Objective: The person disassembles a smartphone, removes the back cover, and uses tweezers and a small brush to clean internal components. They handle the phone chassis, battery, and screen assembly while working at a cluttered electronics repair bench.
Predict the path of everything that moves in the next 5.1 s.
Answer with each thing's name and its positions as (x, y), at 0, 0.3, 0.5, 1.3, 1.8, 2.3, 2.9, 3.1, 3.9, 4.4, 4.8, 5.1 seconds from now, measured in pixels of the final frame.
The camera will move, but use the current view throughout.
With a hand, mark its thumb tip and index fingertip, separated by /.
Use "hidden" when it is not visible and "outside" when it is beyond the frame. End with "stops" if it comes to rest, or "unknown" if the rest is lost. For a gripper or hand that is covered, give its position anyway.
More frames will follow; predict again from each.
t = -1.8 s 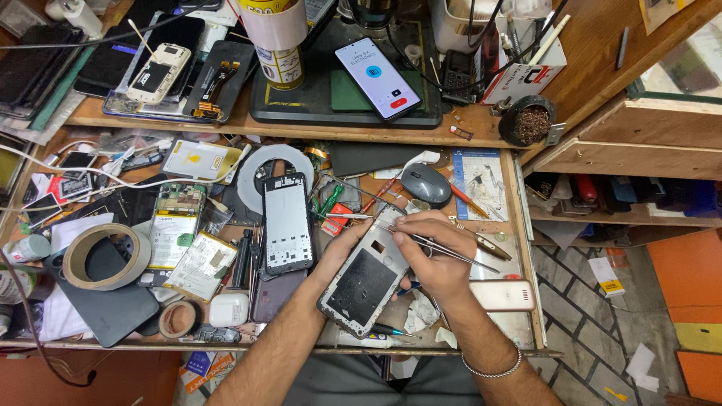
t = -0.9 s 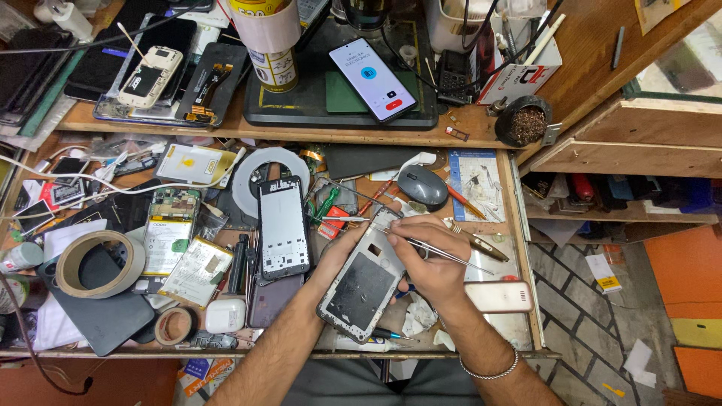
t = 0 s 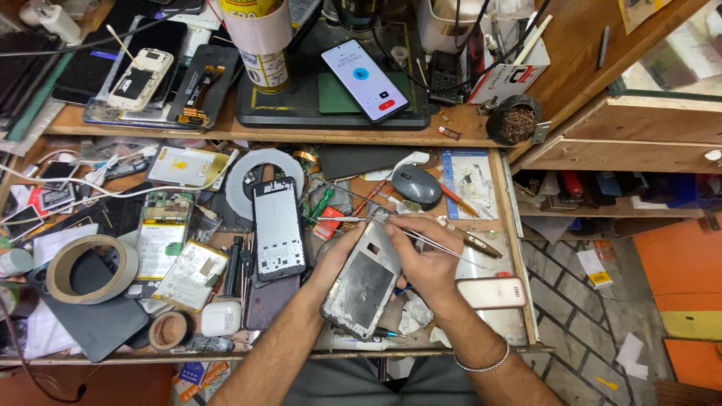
left hand: (364, 222)/(398, 244) (362, 221)/(399, 242) (362, 222)/(397, 237) (357, 218)/(396, 235) (356, 217)/(394, 232) (356, 218)/(394, 228) (355, 220)/(389, 211) (354, 218)/(389, 210) (355, 220)/(387, 207) (354, 221)/(390, 227) stops

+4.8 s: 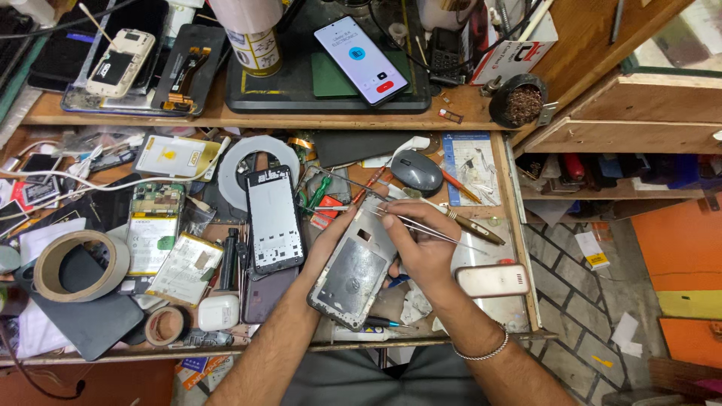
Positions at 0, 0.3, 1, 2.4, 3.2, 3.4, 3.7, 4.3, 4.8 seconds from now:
silver phone chassis with black panel: (353, 266) (355, 267) (354, 263) (349, 262) (358, 246) (347, 233) (326, 225) (297, 214) (265, 211)
metal tweezers: (432, 232) (432, 234) (430, 241) (401, 251) (447, 207) (467, 177) (388, 240) (401, 242) (401, 242)
left hand: (352, 205)/(391, 214) (354, 206)/(393, 212) (351, 204)/(390, 222) (348, 203)/(383, 192) (336, 203)/(389, 208) (313, 194)/(369, 190) (281, 194)/(344, 182) (246, 199)/(312, 173) (202, 206)/(274, 170)
right hand: (389, 220)/(391, 209) (388, 223)/(391, 213) (382, 230)/(385, 217) (359, 251)/(361, 243) (457, 209)/(435, 193) (453, 185)/(438, 186) (400, 248)/(405, 237) (451, 286)/(452, 275) (419, 288)/(416, 272)

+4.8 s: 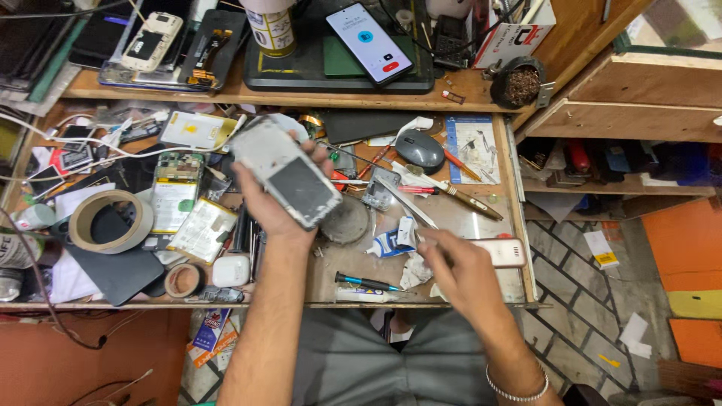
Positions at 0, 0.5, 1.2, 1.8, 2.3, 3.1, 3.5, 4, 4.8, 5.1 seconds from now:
silver phone chassis with black panel: (283, 173) (392, 241) (340, 192) (343, 196) (337, 179) (405, 191) (402, 206) (406, 210) (352, 209) (334, 194)
left hand: (228, 165)/(292, 136) (384, 198)/(420, 253) (308, 158)/(369, 156) (308, 157)/(373, 159) (299, 157)/(345, 142) (377, 190)/(378, 165) (374, 180)/(376, 190) (377, 181)/(381, 196) (314, 159)/(355, 138) (286, 158)/(327, 136)
right hand: (424, 248)/(421, 234) (436, 233)/(434, 216) (427, 226)/(430, 220) (432, 210)/(428, 191) (431, 211)/(431, 201) (422, 235)/(422, 222) (419, 257)/(424, 236) (429, 257)/(427, 238) (428, 222)/(425, 200) (432, 218)/(434, 203)

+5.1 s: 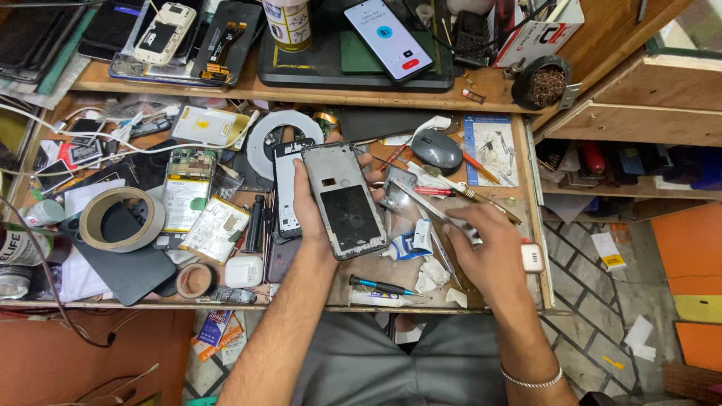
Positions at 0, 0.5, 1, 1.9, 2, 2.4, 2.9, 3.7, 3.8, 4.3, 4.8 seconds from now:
silver phone chassis with black panel: (344, 200) (328, 200) (340, 204) (379, 229) (380, 231) (380, 231) (376, 234) (372, 236) (373, 236) (378, 250) (377, 251)
metal tweezers: (426, 206) (426, 206) (424, 205) (450, 180) (449, 186) (449, 188) (442, 196) (438, 197) (442, 191) (427, 199) (437, 206)
left hand: (295, 162)/(337, 139) (281, 164)/(323, 138) (295, 160)/(341, 136) (366, 166)/(405, 153) (367, 167)/(402, 153) (367, 167)/(402, 154) (366, 167)/(401, 153) (368, 171)/(404, 158) (368, 169)/(403, 156) (388, 186)/(412, 210) (395, 194)/(413, 219)
right hand: (447, 227)/(448, 212) (415, 269)/(413, 248) (438, 227)/(442, 209) (413, 175)/(416, 163) (411, 178)/(416, 167) (412, 180)/(417, 169) (403, 186)/(407, 177) (403, 198)/(405, 187) (409, 194)/(409, 180) (401, 192)/(404, 194) (403, 196)/(413, 199)

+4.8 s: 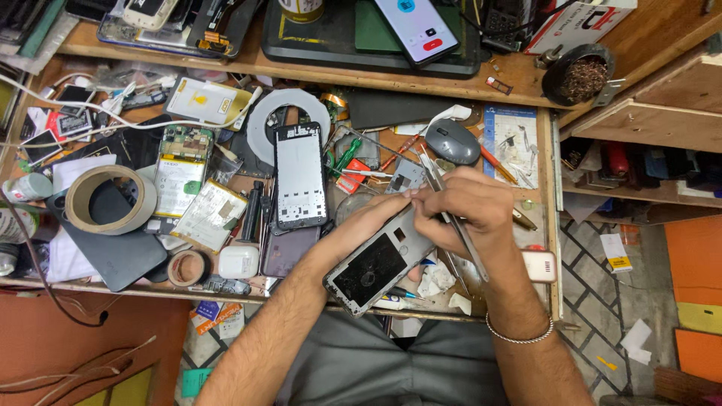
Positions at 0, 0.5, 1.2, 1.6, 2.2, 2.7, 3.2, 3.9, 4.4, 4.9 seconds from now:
silver phone chassis with black panel: (381, 257) (382, 265) (384, 258) (402, 164) (368, 194) (342, 182) (344, 178) (353, 189) (376, 218) (376, 218)
metal tweezers: (455, 220) (456, 221) (465, 204) (503, 192) (458, 212) (468, 202) (439, 229) (437, 236) stops
small brush with gold and white handle: (517, 215) (517, 215) (517, 215) (517, 215) (517, 215) (517, 215) (517, 215) (515, 247) (552, 276) (641, 246)
left hand: (405, 196)/(423, 224) (410, 215)/(420, 215) (408, 195)/(426, 230) (322, 179)/(397, 150) (377, 194)/(394, 167) (340, 171)/(374, 157) (289, 168)/(376, 146) (362, 181)/(365, 179) (355, 218)/(322, 177) (419, 325)/(451, 307)
right hand: (416, 202)/(427, 208) (420, 214)/(433, 218) (425, 209)/(441, 205) (466, 168)/(486, 168) (420, 198)/(441, 205) (447, 180)/(448, 171) (448, 236)/(460, 239) (499, 217)/(505, 197) (467, 250)/(474, 231) (535, 202)/(548, 181)

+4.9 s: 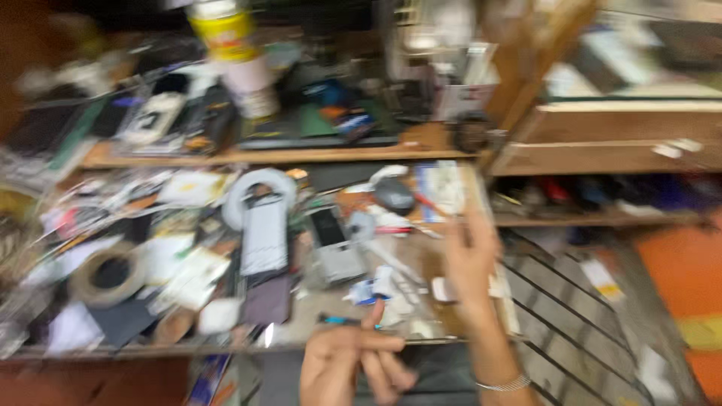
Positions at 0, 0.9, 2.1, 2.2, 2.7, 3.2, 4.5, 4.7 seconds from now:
small brush with gold and white handle: (465, 220) (368, 254) (400, 278) (399, 278) (399, 282) (403, 282) (394, 284) (375, 290)
brown glass bottle with white label: hidden outside (327, 233) (327, 231) (330, 229) (329, 229) (325, 234) (319, 235)
left hand: (354, 318)/(386, 307) (24, 292)/outside (318, 244)/(337, 210) (319, 240)/(339, 209) (326, 233)/(344, 209) (325, 232)/(346, 211) (318, 239)/(338, 215) (308, 242)/(326, 216)
right hand: (451, 219)/(459, 203) (405, 247)/(409, 224) (397, 293)/(386, 271) (396, 293)/(385, 270) (396, 295)/(383, 273) stops

